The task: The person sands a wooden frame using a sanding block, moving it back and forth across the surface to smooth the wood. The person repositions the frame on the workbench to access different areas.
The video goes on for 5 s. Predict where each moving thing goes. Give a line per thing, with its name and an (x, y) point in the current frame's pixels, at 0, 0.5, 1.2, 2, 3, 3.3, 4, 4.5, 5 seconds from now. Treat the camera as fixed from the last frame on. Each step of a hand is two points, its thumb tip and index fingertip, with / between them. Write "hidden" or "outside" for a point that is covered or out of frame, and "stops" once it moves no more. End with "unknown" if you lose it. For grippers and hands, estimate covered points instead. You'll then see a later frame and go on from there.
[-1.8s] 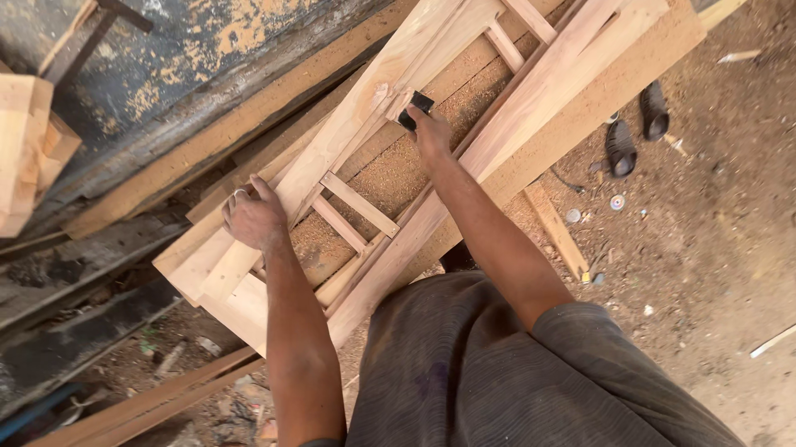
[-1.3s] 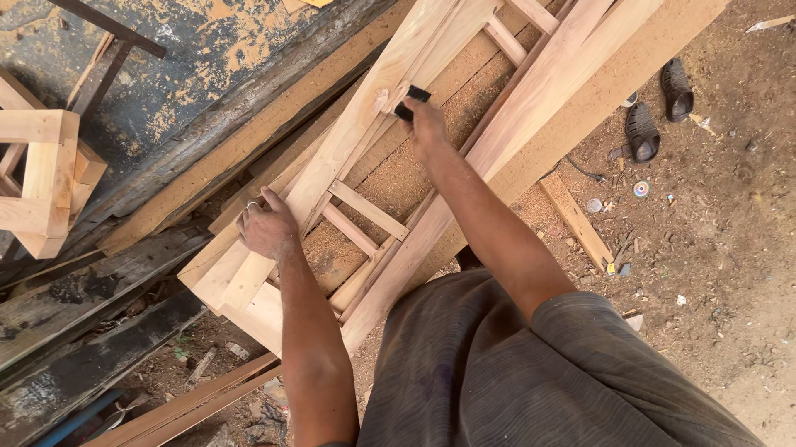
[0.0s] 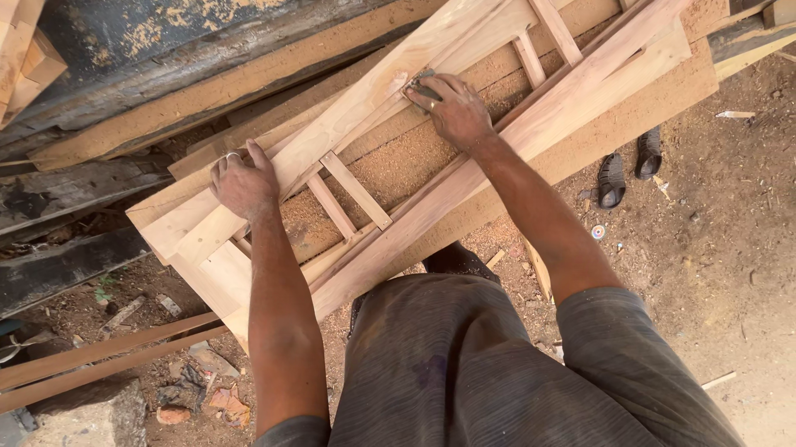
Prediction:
sanding block with dark sandpaper: (423, 88) (434, 78) (435, 76) (433, 59) (397, 81) (354, 129) (418, 94) (419, 112) (420, 94)
right hand: (432, 107)/(411, 98) (444, 98)/(421, 88) (428, 81)/(434, 69) (422, 67)/(424, 58) (393, 93)/(399, 94) (354, 141)/(349, 135) (413, 101)/(418, 80) (420, 108)/(419, 99) (421, 94)/(420, 97)

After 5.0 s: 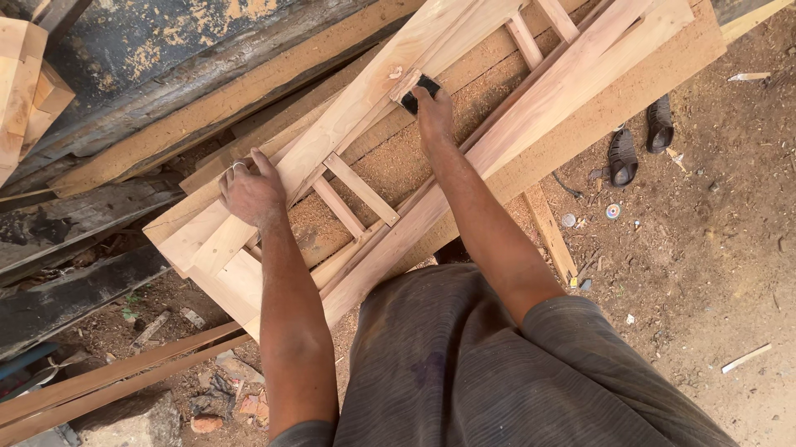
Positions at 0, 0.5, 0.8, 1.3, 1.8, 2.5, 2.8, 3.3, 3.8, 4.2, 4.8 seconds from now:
sanding block with dark sandpaper: (417, 92) (455, 68) (384, 134) (310, 143) (323, 119) (282, 161) (313, 131) (323, 135) (324, 132) (318, 131) (336, 123)
wooden frame with crossbars: (454, 106) (456, 112) (439, 113) (406, 119) (382, 117) (383, 111) (386, 112) (389, 107) (396, 103) stops
left hand: (255, 152)/(251, 166) (257, 149)/(254, 164) (247, 149)/(244, 154) (187, 231)/(160, 239) (189, 215)/(156, 223) (202, 214)/(167, 222) (204, 215)/(174, 222) (199, 215)/(169, 225) stops
right hand: (417, 92)/(417, 95) (458, 65)/(462, 55) (395, 145)/(390, 120) (318, 165)/(300, 140) (309, 132)/(312, 113) (286, 172)/(271, 159) (303, 141)/(296, 126) (340, 153)/(317, 139) (342, 152)/(315, 138) (337, 153)/(314, 139) (347, 144)/(326, 139)

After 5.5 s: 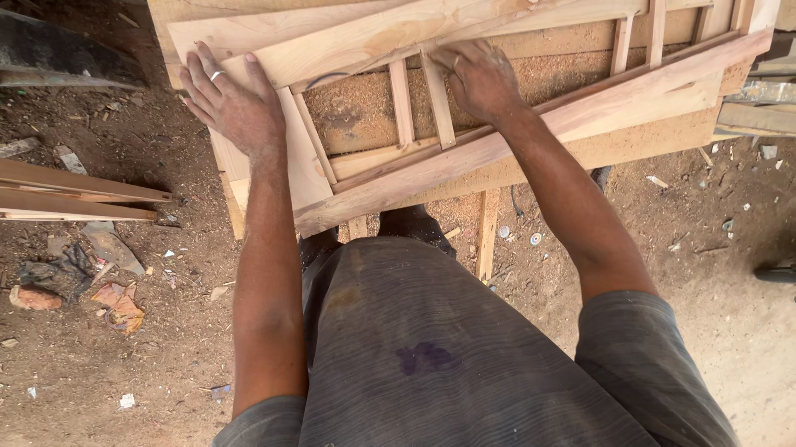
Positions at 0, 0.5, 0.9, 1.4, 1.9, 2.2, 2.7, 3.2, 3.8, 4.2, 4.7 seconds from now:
sanding block with dark sandpaper: (448, 53) (394, 75) (405, 64) (344, 85) (424, 57) (394, 65) (369, 83) (422, 66) (461, 56) (436, 56) (385, 75)
left hand: (248, 57)/(198, 45) (251, 56)/(198, 44) (255, 57)/(201, 44) (255, 57)/(203, 43) (259, 58)/(205, 43) (260, 56)/(207, 42) (260, 59)/(209, 47) stops
right hand: (450, 75)/(431, 54) (404, 95)/(388, 70) (406, 89)/(411, 56) (360, 114)/(354, 77) (415, 71)/(422, 51) (393, 84)/(396, 69) (365, 102)/(360, 69) (428, 64)/(421, 64) (462, 59)/(460, 54) (426, 61)/(447, 46) (378, 83)/(396, 63)

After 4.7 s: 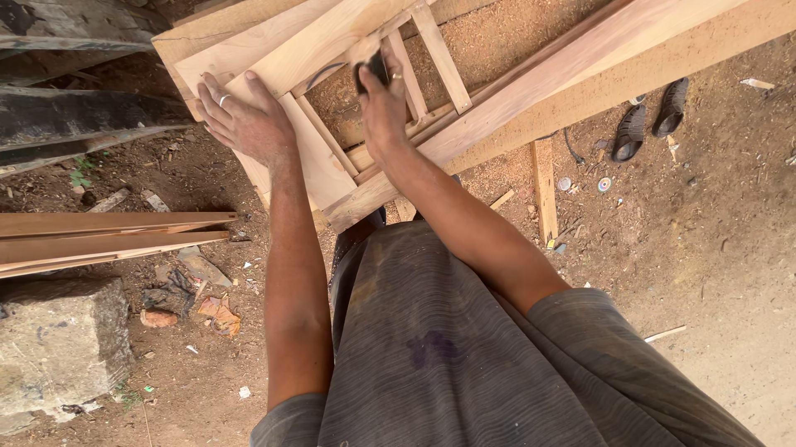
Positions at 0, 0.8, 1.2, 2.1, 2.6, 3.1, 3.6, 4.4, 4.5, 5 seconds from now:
sanding block with dark sandpaper: (369, 66) (304, 78) (262, 97) (261, 134) (264, 92) (256, 65) (248, 75) (284, 77) (283, 81) (276, 94)
wooden frame with crossbars: (537, 19) (530, 28) (529, 13) (536, 4) outside outside outside outside stops
left hand: (252, 77)/(208, 79) (247, 152)/(217, 145) (284, 173)/(238, 168) (307, 166)/(227, 166) stops
right hand: (364, 76)/(380, 51) (328, 93)/(303, 76) (279, 118)/(252, 103) (270, 139)/(244, 129) (271, 99)/(251, 93) (275, 77)/(248, 69) (257, 80)/(237, 71) (310, 89)/(281, 84) (309, 87)/(278, 81) (298, 101)/(272, 99)

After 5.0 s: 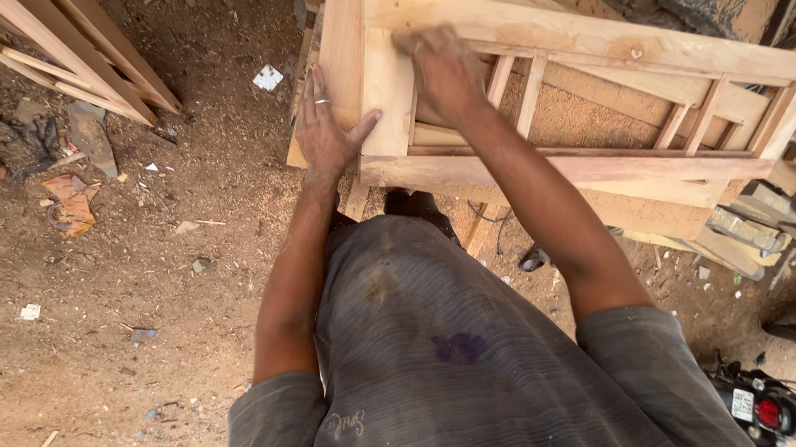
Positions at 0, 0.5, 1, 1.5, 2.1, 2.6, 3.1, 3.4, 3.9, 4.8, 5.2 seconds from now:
sanding block with dark sandpaper: (410, 43) (395, 65) (410, 36) (414, 106) (423, 64) (413, 73) (412, 79) (412, 90) (430, 61) (420, 66) (421, 82)
left hand: (380, 118)/(315, 72) (361, 107)/(312, 72) (348, 107)/(310, 75) (295, 94)/(304, 106) (289, 90)/(282, 105) (292, 91)/(288, 96) stops
right hand: (425, 61)/(402, 45) (407, 68)/(384, 48) (415, 50)/(399, 32) (417, 110)/(402, 107) (435, 90)/(426, 58) (438, 96)/(414, 55) (430, 95)/(411, 62) (434, 106)/(408, 74) (451, 80)/(433, 52) (441, 84)/(424, 65) (425, 98)/(416, 78)

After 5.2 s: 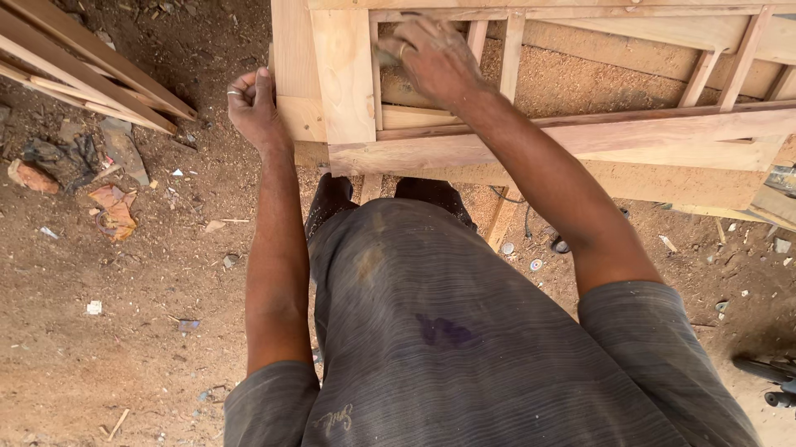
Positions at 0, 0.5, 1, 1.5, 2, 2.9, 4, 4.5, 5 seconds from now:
sanding block with dark sandpaper: (392, 48) (425, 31) (392, 36) (385, 26) (393, 32) (409, 18) (393, 30) (442, 87) (466, 48)
left hand: (261, 72)/(259, 79) (260, 73)/(259, 78) (264, 75)/(261, 78) (263, 73)/(260, 78) (263, 73)/(262, 79) (265, 73)/(263, 80) (259, 77)/(260, 82) (245, 77)/(255, 89) (244, 74)/(267, 97)
right hand: (399, 66)/(385, 44) (426, 35)/(429, 51) (397, 39)/(395, 51) (376, 34)/(380, 50) (396, 39)/(393, 55) (407, 23)/(407, 10) (392, 42)/(390, 29) (439, 97)/(438, 87) (469, 64)/(472, 40)

